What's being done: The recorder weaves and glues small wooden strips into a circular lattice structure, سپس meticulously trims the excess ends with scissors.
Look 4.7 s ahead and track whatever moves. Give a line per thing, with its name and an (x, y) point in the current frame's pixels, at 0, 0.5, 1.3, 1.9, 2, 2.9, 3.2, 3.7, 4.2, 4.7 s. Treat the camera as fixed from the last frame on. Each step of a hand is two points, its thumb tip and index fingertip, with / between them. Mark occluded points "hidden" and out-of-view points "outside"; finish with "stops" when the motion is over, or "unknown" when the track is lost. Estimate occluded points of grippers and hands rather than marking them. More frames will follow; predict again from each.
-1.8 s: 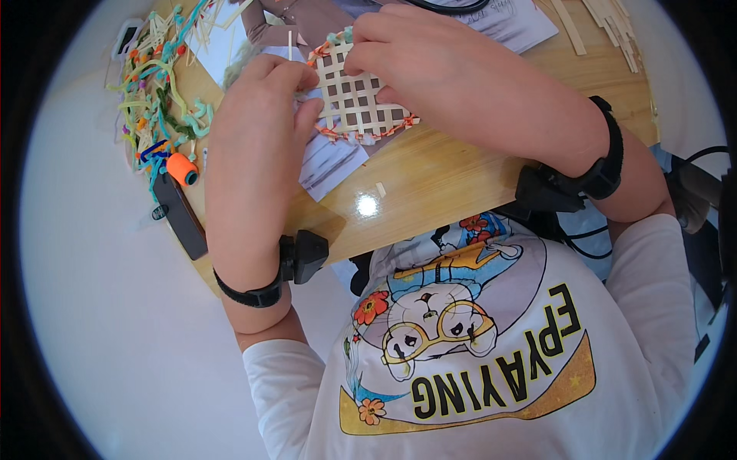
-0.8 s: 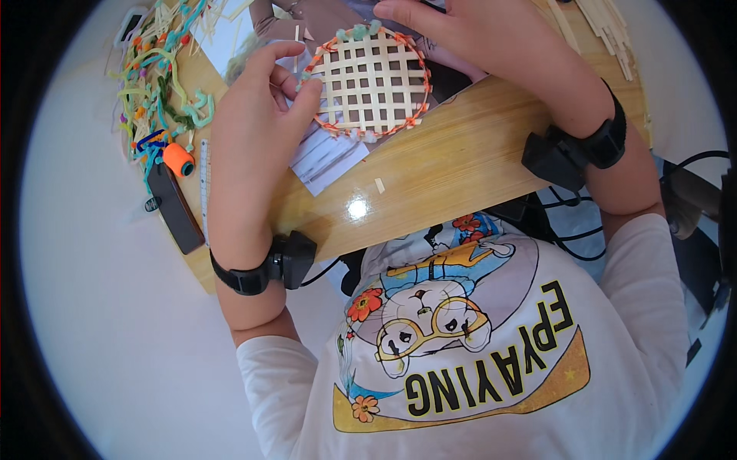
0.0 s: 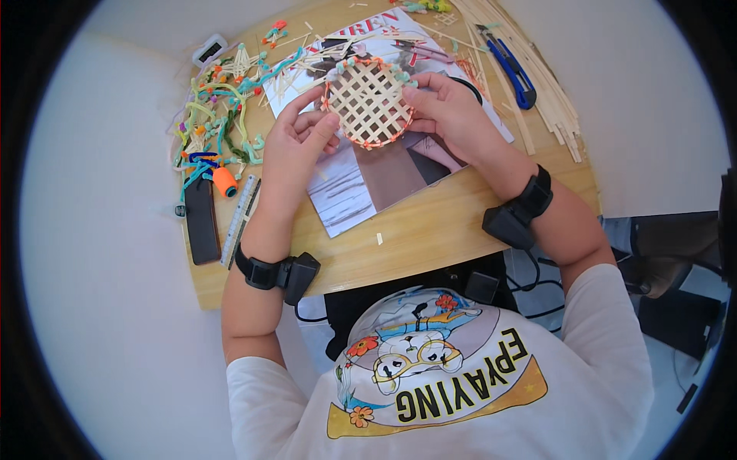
round woven wooden lattice: (368, 102) (357, 96) (346, 101) (350, 104) (351, 103) (360, 92) (365, 85) (369, 78) (356, 101) (351, 128)
left hand: (334, 116)/(326, 96) (314, 101)/(313, 90) (319, 106)/(327, 101) (324, 107)/(333, 101) (325, 106)/(335, 101) (297, 100)/(320, 94) (302, 101)/(326, 99) (330, 112)/(336, 101) (318, 109)/(309, 95) (317, 115)/(309, 97)
right hand: (407, 89)/(400, 90) (390, 111)/(373, 114) (398, 116)/(397, 84) (400, 112)/(398, 96) (400, 112)/(398, 96) (408, 88)/(397, 91) (409, 85)/(398, 89) (415, 78)/(404, 84) (402, 98)/(393, 94) (441, 101)/(428, 70)

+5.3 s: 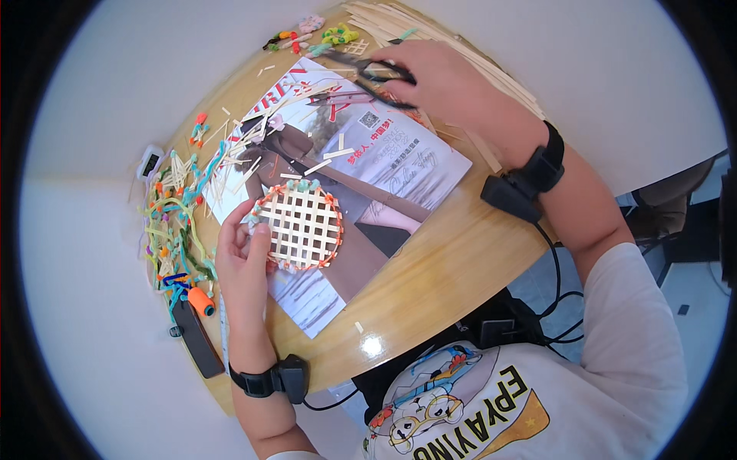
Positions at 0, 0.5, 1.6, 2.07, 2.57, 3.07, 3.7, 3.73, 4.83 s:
round woven wooden lattice: (297, 225) (298, 222) (391, 53) (302, 178) (304, 179) (273, 194) (276, 236) (273, 235) (253, 249)
black-handled scissors: (371, 71) (368, 82) (384, 86) (384, 86) (384, 86) (384, 86) (379, 70) (382, 68) (358, 161)
left hand: (264, 226)/(252, 202) (266, 224)/(254, 201) (263, 219)/(256, 198) (295, 228)/(306, 226) (271, 220)/(257, 198) (273, 228)/(269, 209) (236, 222)/(240, 212) (235, 222)/(239, 211) (213, 230)/(231, 203)
right hand: (392, 87)/(377, 59) (399, 82)/(386, 65) (413, 42)/(412, 35) (326, 173)/(318, 147) (333, 169)/(325, 167) (321, 180)/(310, 171) (400, 65)/(385, 36) (397, 63)/(383, 33) (339, 203)/(324, 151)

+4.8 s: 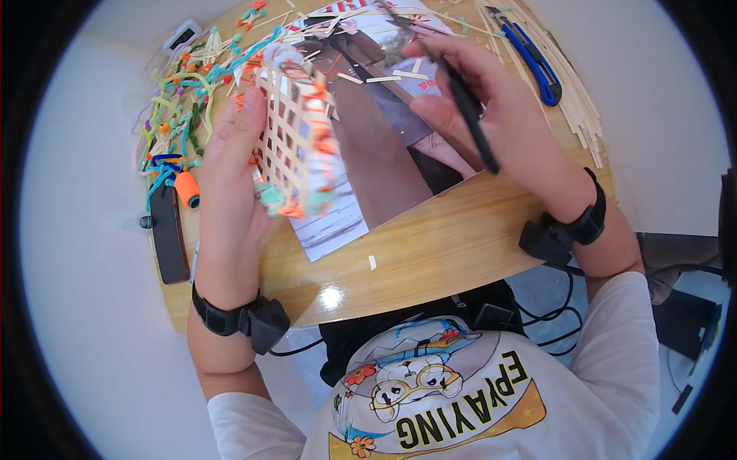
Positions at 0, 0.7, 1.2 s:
round woven wooden lattice: (288, 132) (352, 146) (357, 118)
black-handled scissors: (454, 83) (448, 101) (444, 111)
left hand: (252, 92)/(283, 73) (298, 106)/(363, 104) (319, 123)/(323, 100)
right hand: (414, 117)/(415, 61) (416, 141)/(394, 106) (436, 35)/(425, 14)

